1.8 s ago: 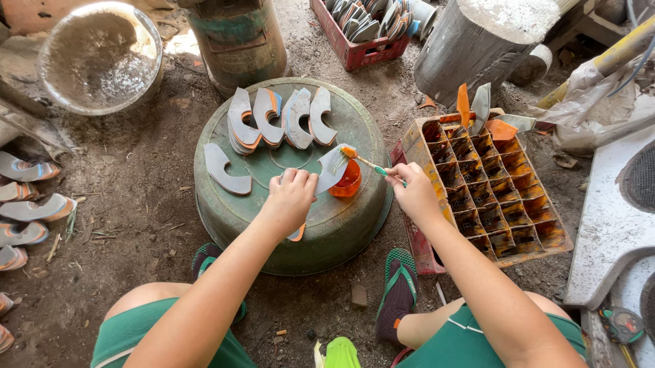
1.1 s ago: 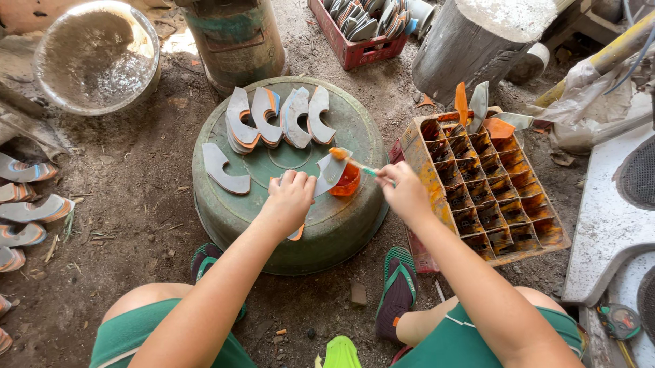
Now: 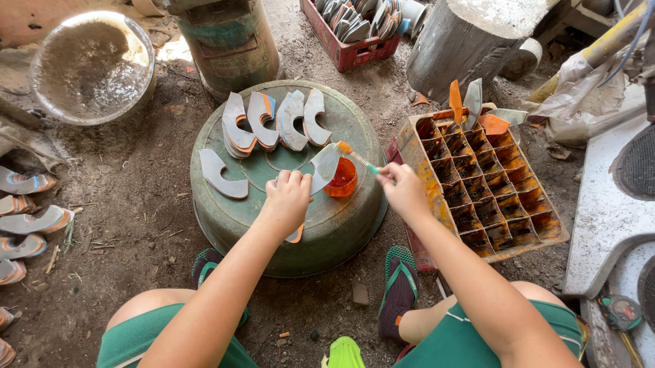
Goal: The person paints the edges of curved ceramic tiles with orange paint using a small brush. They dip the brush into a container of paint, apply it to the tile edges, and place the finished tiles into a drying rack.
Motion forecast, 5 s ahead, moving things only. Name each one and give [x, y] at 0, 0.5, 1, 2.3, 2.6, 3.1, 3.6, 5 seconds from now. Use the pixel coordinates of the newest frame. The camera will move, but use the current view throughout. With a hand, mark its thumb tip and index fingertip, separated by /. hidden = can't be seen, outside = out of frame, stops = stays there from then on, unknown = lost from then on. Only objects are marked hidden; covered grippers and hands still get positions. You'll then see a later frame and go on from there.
curved gray tile: [322, 171] [321, 174] [318, 162] [310, 164] [318, 163] [309, 167] [314, 165] [325, 177]
green and white toothbrush: [368, 166] [362, 172] [386, 153] [360, 165] [382, 148] [370, 152] [353, 179] [358, 167]
left hand: [309, 201]/[307, 179] [312, 204]/[299, 156] [316, 185]/[309, 161] [296, 165]/[312, 168] [299, 169]/[317, 172] [298, 169]/[309, 173] [311, 195]/[299, 169] [310, 206]/[308, 181]
right hand: [380, 179]/[381, 175] [376, 181]/[376, 177] [393, 165]/[395, 161] [372, 179]/[372, 172] [391, 163]/[393, 159] [381, 163]/[377, 164] [370, 190]/[369, 182] [372, 178]/[371, 173]

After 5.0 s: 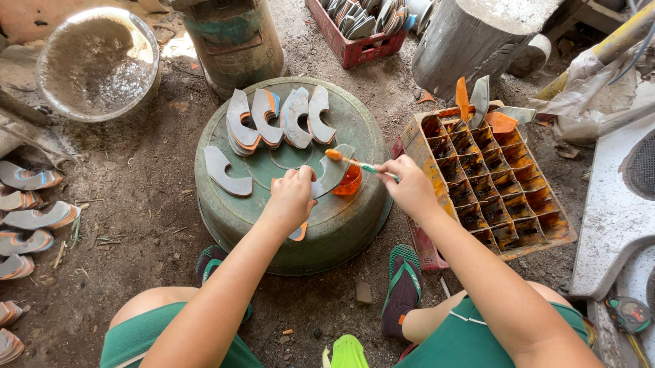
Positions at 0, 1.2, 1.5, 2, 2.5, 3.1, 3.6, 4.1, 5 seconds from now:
curved gray tile: [330, 176] [329, 159] [311, 163] [316, 167] [314, 165] [307, 161] [311, 161] [309, 158] [308, 156]
green and white toothbrush: [363, 166] [390, 146] [354, 172] [362, 160] [362, 162] [362, 163] [371, 158] [372, 156] [367, 152]
left hand: [314, 205]/[312, 180] [318, 183]/[318, 175] [298, 167]/[313, 166] [299, 167]/[320, 170] [293, 165]/[315, 173] [288, 163]/[307, 170] [291, 165]/[309, 172] [288, 163]/[307, 169] [300, 168]/[315, 167]
right hand: [378, 177]/[376, 172] [398, 160]/[398, 156] [368, 185]/[366, 175] [375, 173]/[376, 167] [375, 174]/[376, 168] [375, 178]/[375, 173] [384, 173]/[384, 170] [386, 172]/[385, 168] [369, 169]/[368, 176]

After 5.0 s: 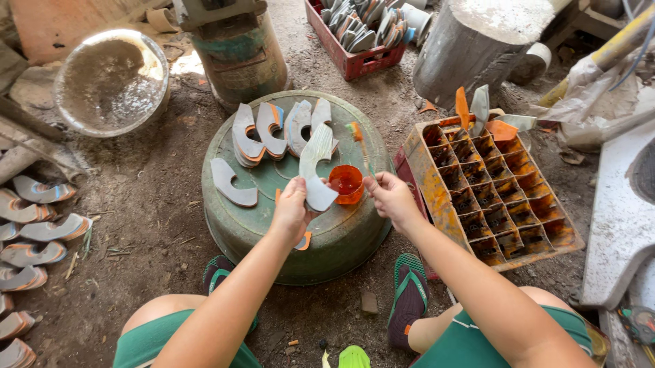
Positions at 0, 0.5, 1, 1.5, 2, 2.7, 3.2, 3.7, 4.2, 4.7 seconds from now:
curved gray tile: [309, 166] [308, 163] [339, 184] [341, 197] [344, 199] [317, 194] [314, 199] [312, 197] [303, 192] [310, 191]
green and white toothbrush: [366, 160] [374, 152] [383, 141] [379, 148] [383, 142] [361, 181] [364, 178] [349, 173] [354, 180] [371, 176]
left hand: [301, 177]/[316, 177] [323, 179]/[320, 169] [308, 200]/[318, 158] [308, 207]/[325, 172] [316, 219]/[324, 194] [293, 213]/[297, 205] [288, 222]/[292, 215] [288, 216]/[292, 208] [277, 223]/[281, 210] [285, 219]/[289, 211]
right hand: [368, 177]/[368, 184] [352, 181]/[353, 178] [372, 177]/[371, 173] [370, 183]/[365, 174] [372, 181]/[367, 169] [374, 189]/[375, 185] [374, 180]/[380, 178] [361, 180]/[361, 178] [366, 177]/[367, 180] [382, 180]/[388, 179]

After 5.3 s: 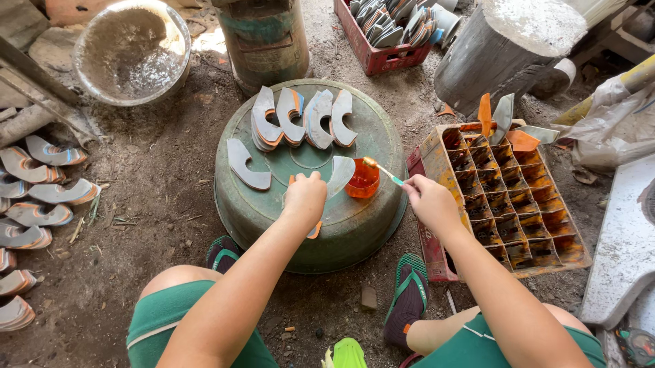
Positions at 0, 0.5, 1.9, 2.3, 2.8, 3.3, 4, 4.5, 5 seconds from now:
curved gray tile: [337, 180] [341, 182] [349, 183] [344, 171] [332, 165] [336, 167] [323, 184] stops
green and white toothbrush: [392, 177] [385, 190] [390, 175] [398, 169] [391, 165] [418, 160] [372, 172] [366, 172] [385, 172]
left hand: [309, 206]/[312, 197] [313, 204]/[317, 197] [312, 196]/[320, 192] [323, 198]/[324, 180] [326, 197]/[317, 181] [338, 194]/[328, 178] [311, 185]/[332, 182] [310, 185]/[332, 181] [314, 188]/[333, 187]
right hand: [405, 187]/[408, 186] [401, 198]/[402, 193] [401, 183]/[403, 181] [410, 179]/[405, 182] [403, 174]/[397, 173] [426, 169]/[427, 164] [387, 181]/[384, 173] [382, 183]/[378, 177] [394, 176]/[401, 176]

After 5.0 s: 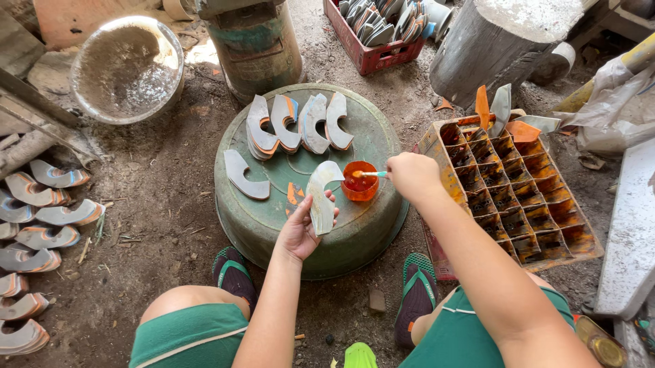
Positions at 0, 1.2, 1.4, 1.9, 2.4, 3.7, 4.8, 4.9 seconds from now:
green and white toothbrush: [379, 174] [373, 180] [362, 189] [368, 185] [369, 174] [370, 183] [353, 193] [369, 173]
right hand: [388, 178]/[395, 176] [384, 192]/[383, 185] [384, 198]/[377, 189] [385, 195]/[383, 185] [382, 186]/[381, 178] [382, 196]/[379, 186] [379, 203]/[370, 193] [387, 188]/[383, 182]

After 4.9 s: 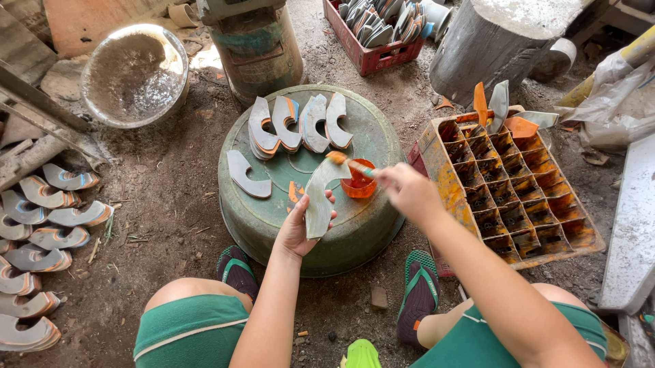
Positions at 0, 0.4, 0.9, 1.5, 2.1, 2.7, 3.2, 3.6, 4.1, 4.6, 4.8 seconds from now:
curved gray tile: [317, 194] [329, 173] [341, 155] [413, 101] [436, 104] [440, 89] [443, 96] stops
green and white toothbrush: [364, 170] [375, 175] [369, 178] [371, 148] stops
left hand: [304, 196]/[327, 192] [327, 177]/[334, 177] [311, 177]/[312, 161] [385, 94]/[391, 95] [417, 98]/[431, 87] [437, 86]/[438, 64] [440, 90]/[448, 57] [442, 90]/[443, 59] [450, 84]/[449, 67] [451, 71]/[448, 69] [450, 73]/[445, 74]
right hand: [382, 185]/[378, 179] [391, 174]/[387, 175] [378, 177]/[377, 174] [392, 201]/[396, 189] [414, 219]/[400, 216] [425, 202]/[403, 187] [417, 202]/[400, 182] [413, 200]/[398, 182] [412, 199]/[398, 180] stops

